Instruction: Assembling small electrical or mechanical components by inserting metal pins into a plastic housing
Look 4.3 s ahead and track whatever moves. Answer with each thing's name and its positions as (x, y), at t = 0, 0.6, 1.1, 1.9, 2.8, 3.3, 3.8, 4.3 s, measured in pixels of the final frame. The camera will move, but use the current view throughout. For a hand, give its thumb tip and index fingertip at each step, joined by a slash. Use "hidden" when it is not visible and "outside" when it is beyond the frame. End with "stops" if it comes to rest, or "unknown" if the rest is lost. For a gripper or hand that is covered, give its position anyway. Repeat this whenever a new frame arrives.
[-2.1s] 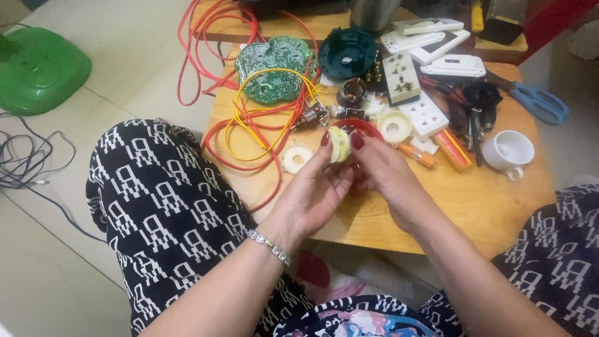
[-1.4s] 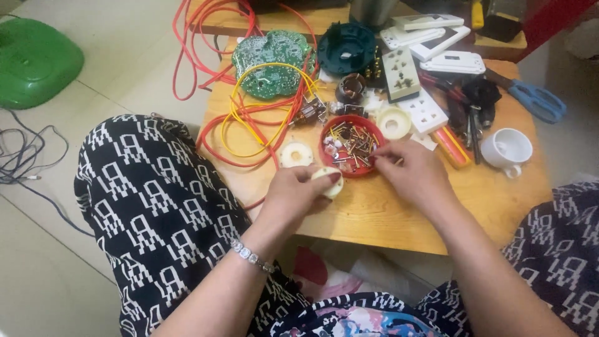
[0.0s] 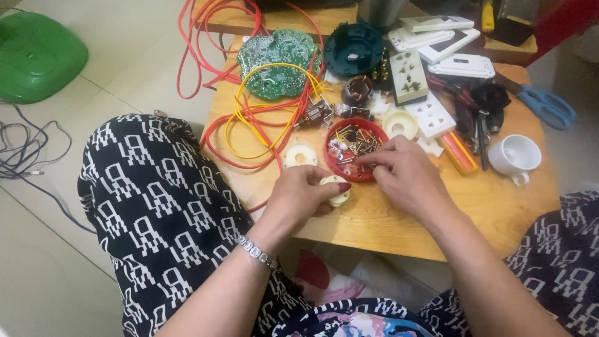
right hand: (382, 169)/(362, 165) (366, 170)/(351, 160) (354, 168)/(350, 165) stops

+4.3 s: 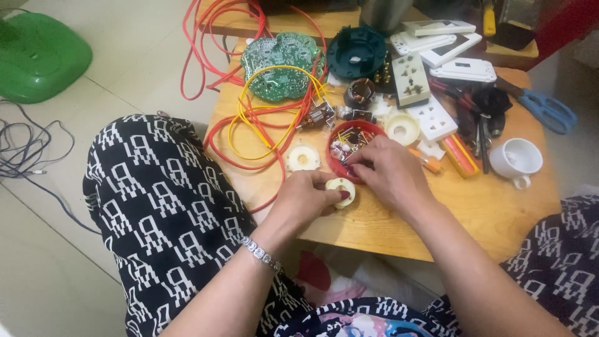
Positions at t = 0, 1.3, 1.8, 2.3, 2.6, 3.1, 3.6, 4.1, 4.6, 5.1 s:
right hand: (356, 171)/(352, 167) (361, 171)/(355, 167) (363, 168)/(358, 162) (357, 172)/(354, 166) (356, 171)/(355, 167) (360, 177)/(357, 174) (354, 181)/(354, 176) (360, 185)/(356, 181) (357, 187)/(356, 182) (355, 185)/(357, 182)

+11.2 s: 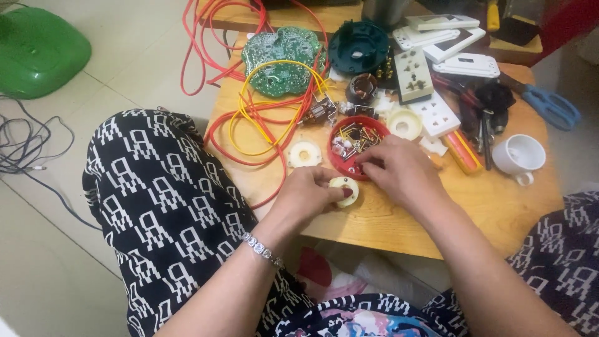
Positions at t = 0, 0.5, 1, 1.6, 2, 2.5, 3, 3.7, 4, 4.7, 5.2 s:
round cream plastic housing: (343, 191) (343, 187) (345, 183) (345, 184) (345, 184) (344, 183) (345, 182) (345, 182) (345, 180) (344, 171) (350, 179)
left hand: (345, 197)/(339, 183) (344, 193)/(339, 181) (347, 188)/(335, 179) (351, 192)/(343, 178) (350, 192)/(343, 177) (350, 190)/(343, 176) (351, 189)/(342, 175) (351, 190)/(343, 176) (352, 187)/(342, 175) (354, 169)/(343, 163) (348, 169)/(342, 169)
right hand: (366, 168)/(360, 163) (361, 167)/(361, 164) (369, 178)/(367, 172) (367, 187)/(367, 183) (365, 188)/(368, 185) (370, 175)/(371, 176) (374, 191)/(369, 181) (370, 180)/(371, 177) (373, 173)/(373, 175) (362, 180)/(358, 184) (366, 181)/(360, 183)

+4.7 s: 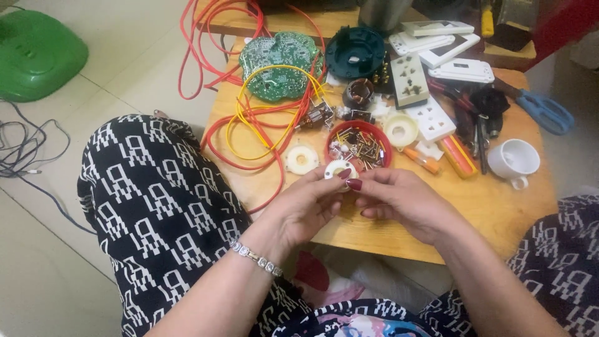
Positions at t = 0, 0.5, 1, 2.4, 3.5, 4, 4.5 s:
round cream plastic housing: (341, 174) (347, 183) (349, 188) (349, 198) stops
left hand: (350, 173)/(340, 166) (345, 173)/(339, 172) (341, 181)/(340, 182) (345, 190)/(341, 192) stops
right hand: (359, 183)/(355, 187) (363, 184)/(356, 187) (367, 186)/(361, 182) (382, 176)/(364, 170) (393, 170)/(375, 168) (381, 176)/(359, 173) (382, 171)/(365, 175)

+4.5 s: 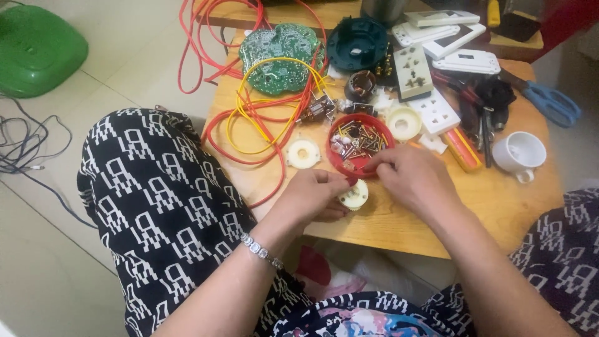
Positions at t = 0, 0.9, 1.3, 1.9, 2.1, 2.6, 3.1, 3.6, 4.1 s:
round cream plastic housing: (354, 193) (353, 191) (353, 186) (352, 183) (352, 184) (353, 184) (354, 184) (353, 180) (353, 176)
left hand: (348, 185)/(344, 186) (346, 183)/(343, 183) (345, 179)/(343, 181) (344, 178)/(343, 180) (344, 179)/(344, 180) (345, 179)/(343, 181) (344, 178)/(343, 180) (344, 174)/(343, 178) (349, 175)/(345, 169)
right hand: (385, 165)/(368, 170) (367, 166)/(367, 167) (377, 187)/(378, 183) (375, 189)/(379, 187) (374, 188)/(379, 186) (375, 188)/(377, 186) (378, 183)/(379, 184) (380, 170)/(380, 186) (370, 182)/(370, 192)

